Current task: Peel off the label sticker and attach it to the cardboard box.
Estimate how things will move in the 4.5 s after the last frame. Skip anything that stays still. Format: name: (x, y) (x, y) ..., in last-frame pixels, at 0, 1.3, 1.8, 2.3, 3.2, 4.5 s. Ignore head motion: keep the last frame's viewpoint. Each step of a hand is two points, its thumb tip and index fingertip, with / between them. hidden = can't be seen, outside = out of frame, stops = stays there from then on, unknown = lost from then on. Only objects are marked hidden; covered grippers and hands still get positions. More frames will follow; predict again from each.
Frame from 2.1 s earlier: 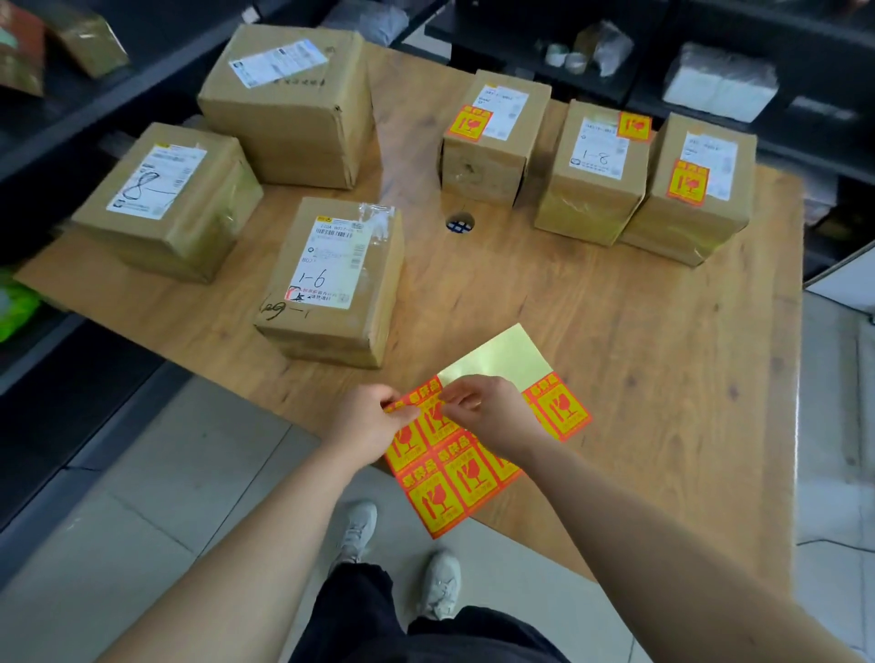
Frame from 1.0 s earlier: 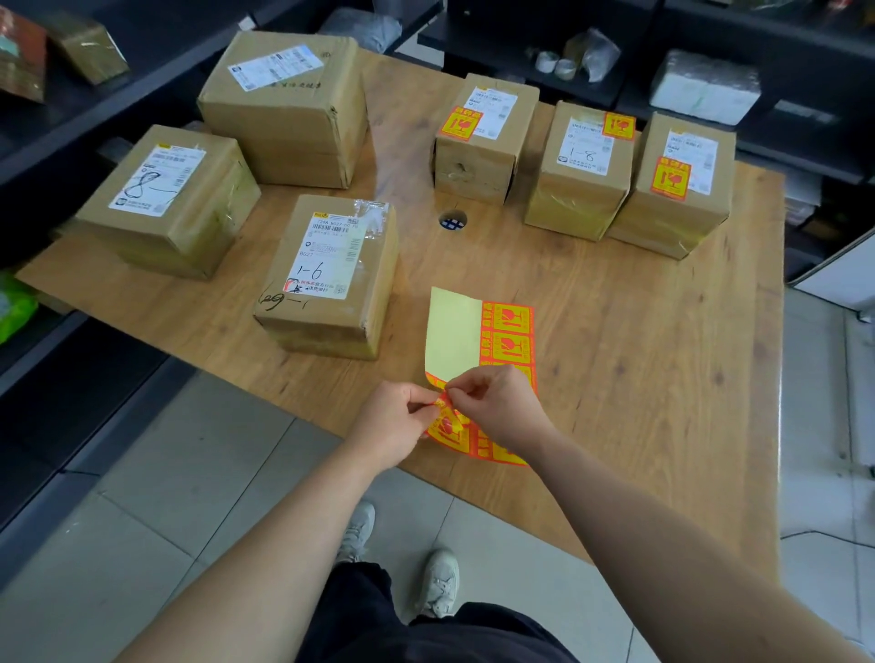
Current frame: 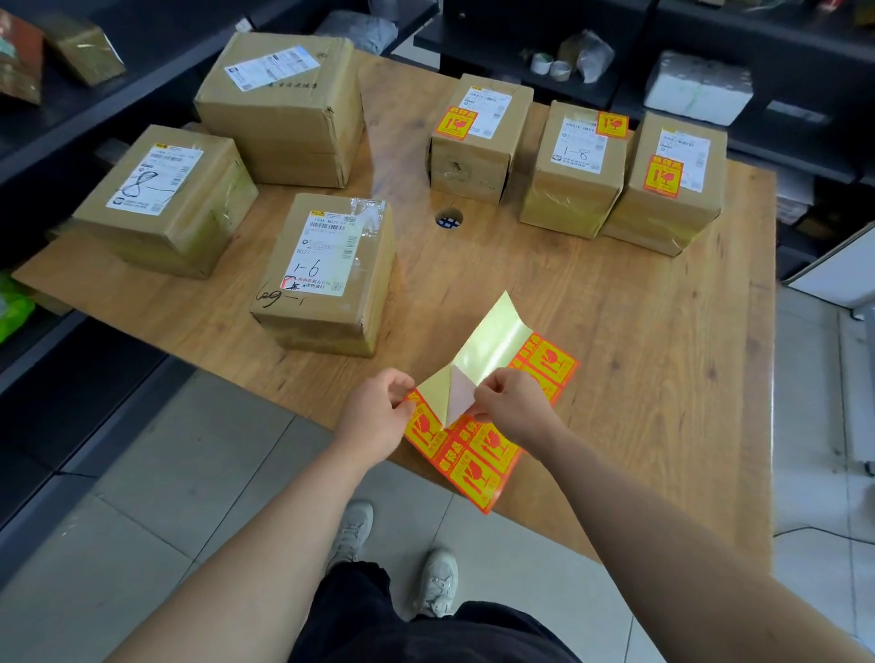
yellow sheet of fragile stickers: (489, 403) (503, 423) stops
red and yellow fragile sticker: (459, 396) (392, 338) (294, 282) (304, 285) (327, 279) (327, 280)
left hand: (410, 399)/(416, 387) (379, 348)/(379, 356) (287, 294)/(284, 313) (301, 293)/(291, 314) (324, 276)/(300, 292) (322, 295)/(335, 262)
right hand: (479, 392)/(475, 400) (408, 312)/(419, 333) (332, 297)/(346, 325) (341, 300)/(343, 326) (362, 296)/(360, 313) (346, 294)/(359, 261)

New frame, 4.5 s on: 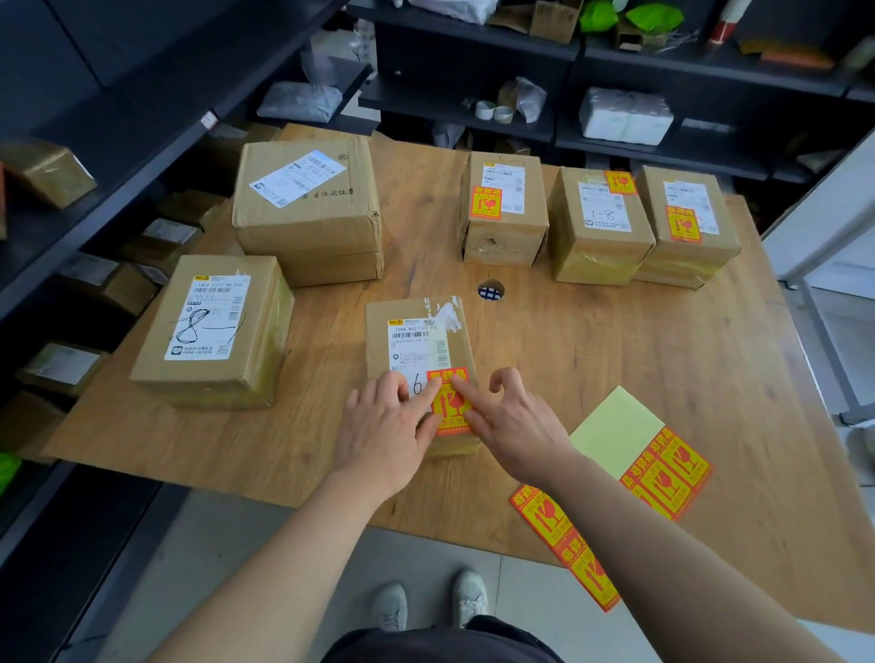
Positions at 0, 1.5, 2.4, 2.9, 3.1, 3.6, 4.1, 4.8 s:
red and yellow fragile sticker: (450, 401) (559, 323) (574, 318) (582, 316) stops
small cardboard box marked 1-6: (421, 369) (531, 306) (553, 302) stops
large cardboard box with slanted label: (309, 208) (309, 208) (309, 208) (313, 205) (314, 209) (367, 183) (391, 327) (392, 425)
left hand: (436, 411)/(434, 372) (499, 313)/(478, 324) (467, 259)/(450, 254) (267, 206)/(232, 195) (260, 198)/(240, 208) (313, 172)/(289, 171) (339, 336)/(304, 341) (336, 456)/(293, 445)
right hand: (464, 407)/(458, 367) (581, 325)/(577, 347) (535, 261)/(539, 249) (363, 202)/(377, 206) (355, 198)/(374, 204) (408, 180)/(427, 189) (452, 334)/(479, 334) (464, 451)/(486, 438)

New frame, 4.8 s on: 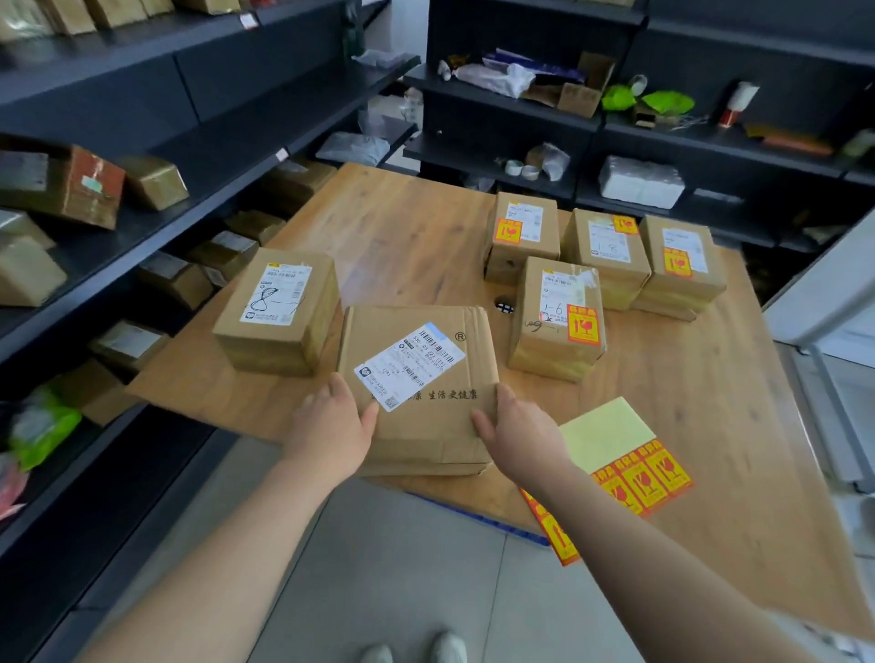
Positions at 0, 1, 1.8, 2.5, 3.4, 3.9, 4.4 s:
yellow sheet of fragile stickers: (608, 472) (586, 481) (604, 476) (614, 481) (616, 483) (622, 511) (628, 535)
red and yellow fragile sticker: (536, 506) (521, 472) (540, 470) (545, 472) (547, 469) (551, 486) (552, 494)
left hand: (372, 398)/(338, 389) (544, 486)/(516, 446) (557, 458)/(558, 437) (565, 456)/(561, 429) (563, 453)/(573, 423) (562, 466)/(574, 445) (563, 468)/(581, 464)
right hand: (475, 406)/(493, 402) (588, 481)/(576, 448) (565, 441)/(556, 426) (563, 444)/(567, 440) (570, 446)/(574, 445) (580, 474)/(593, 472) (584, 482)/(599, 482)

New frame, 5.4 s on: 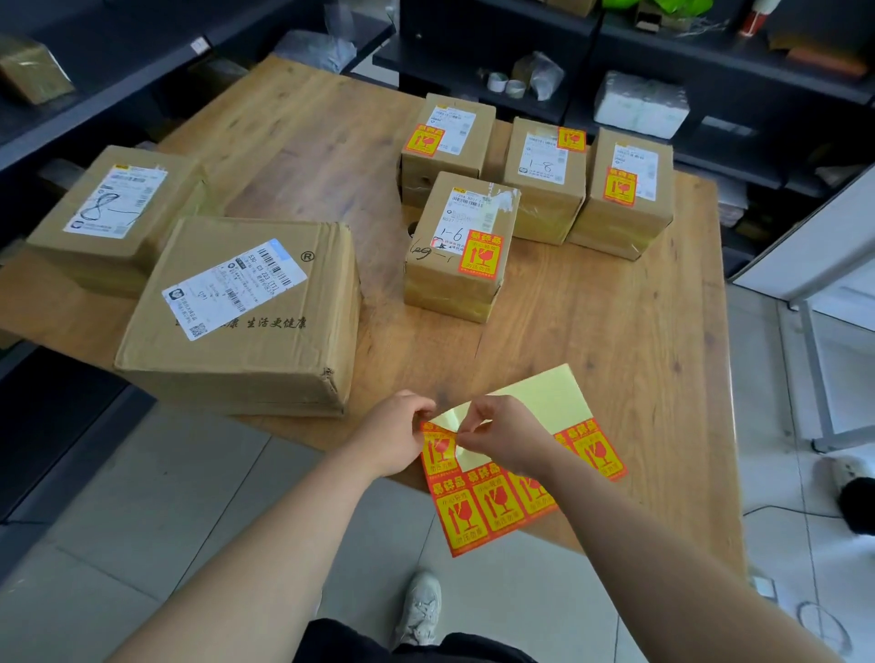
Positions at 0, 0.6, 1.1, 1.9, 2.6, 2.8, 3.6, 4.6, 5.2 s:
yellow sheet of fragile stickers: (513, 465) (518, 469) (516, 462) (520, 457) (503, 466) (486, 449) stops
red and yellow fragile sticker: (439, 448) (439, 453) (448, 448) (458, 447) (468, 432) (471, 400) (307, 245) (323, 251) (320, 254)
left hand: (426, 427)/(436, 402) (436, 434)/(449, 422) (444, 466)/(439, 425) (436, 460)/(443, 419) (429, 431)/(437, 402) (438, 376)/(443, 369) (291, 237)/(283, 254) (309, 238)/(281, 255) (302, 258)/(311, 227)
right hand: (453, 436)/(464, 438) (447, 438)/(460, 441) (465, 446)/(477, 445) (480, 444)/(498, 447) (494, 424)/(505, 425) (495, 382)/(501, 381) (341, 208)/(326, 246) (344, 247)/(349, 268) (330, 246)/(340, 223)

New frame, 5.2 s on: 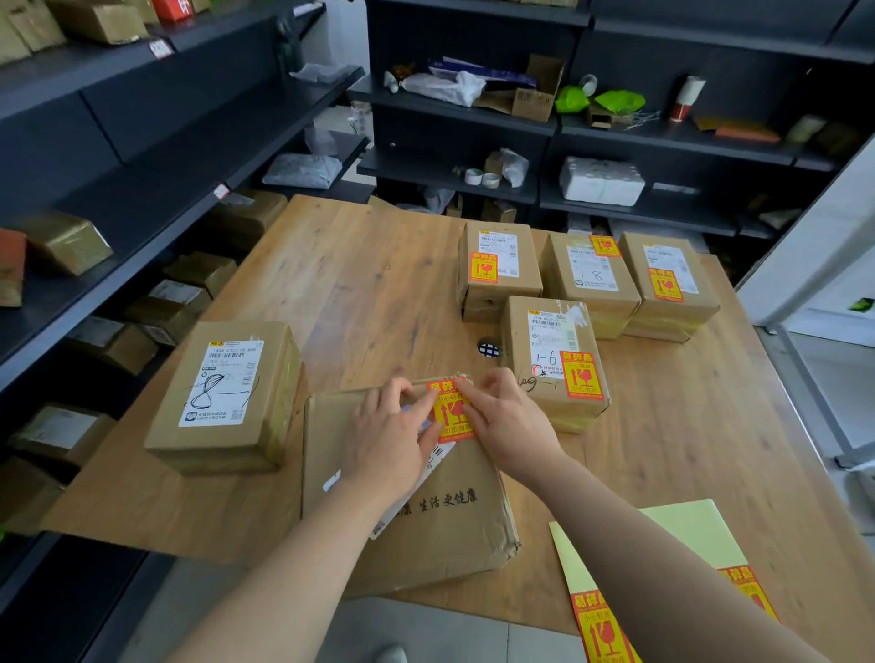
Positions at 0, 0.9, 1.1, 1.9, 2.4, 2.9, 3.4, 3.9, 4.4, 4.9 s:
red and yellow fragile sticker: (451, 410) (454, 408) (457, 414) (458, 315) (432, 209) stops
large cardboard box with slanted label: (407, 481) (407, 481) (407, 481) (406, 378) (390, 251) (394, 245) (392, 256) stops
cardboard box marked 8: (227, 394) (227, 394) (227, 394) (227, 394) (227, 394) (227, 394) (227, 394) (227, 394) (257, 410) (383, 470)
left hand: (438, 419)/(433, 383) (437, 455)/(448, 434) (433, 470)/(436, 440) (388, 389)/(312, 358) (371, 248)/(334, 240) (374, 240)/(340, 226) (370, 239)/(347, 238) (221, 376)/(193, 377) (212, 434)/(194, 441) (344, 501)/(316, 507)
right hand: (461, 402)/(457, 374) (468, 451)/(458, 427) (477, 459)/(467, 428) (473, 379)/(485, 393) (438, 246)/(447, 263) (433, 244)/(442, 255) (429, 238)/(437, 247) (317, 353)/(329, 353) (280, 427)/(295, 432) (416, 502)/(433, 515)

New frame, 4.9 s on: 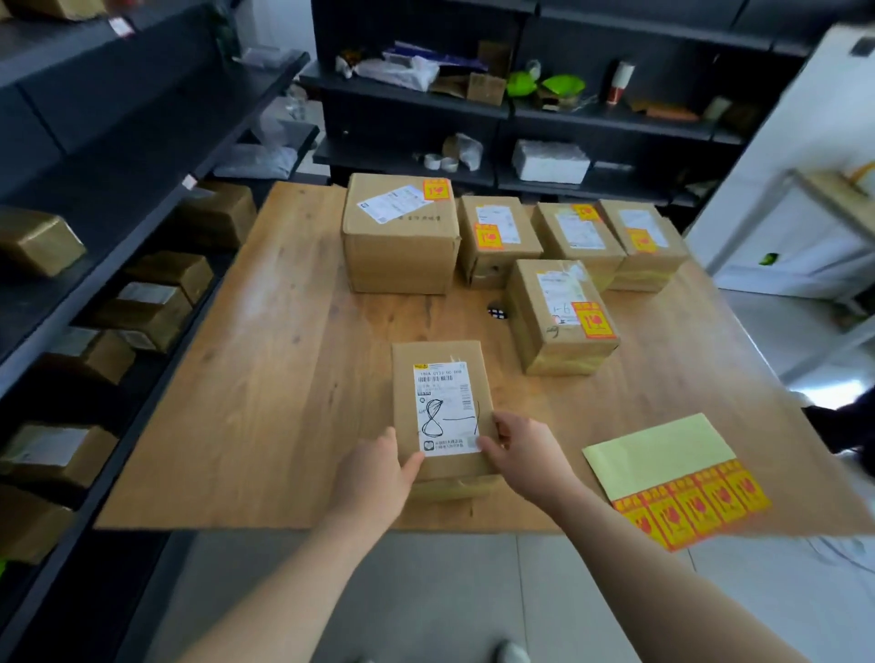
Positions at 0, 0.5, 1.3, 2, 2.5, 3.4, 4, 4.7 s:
yellow sheet of fragile stickers: (677, 481) (677, 481) (649, 480) (637, 483) (628, 476) (605, 483) (615, 497) (600, 486)
left hand: (422, 444)/(396, 453) (491, 426)/(470, 400) (637, 516)/(620, 508) (644, 521)/(603, 480) (665, 517)/(646, 464) (691, 468)/(670, 425) (685, 431)/(680, 428) (684, 433)/(679, 439)
right hand: (483, 437)/(500, 446) (587, 432)/(582, 417) (650, 513)/(633, 466) (701, 480)/(701, 447) (747, 486)/(736, 474) (715, 480)/(717, 465) (714, 473)/(710, 458) (708, 477)/(705, 466)

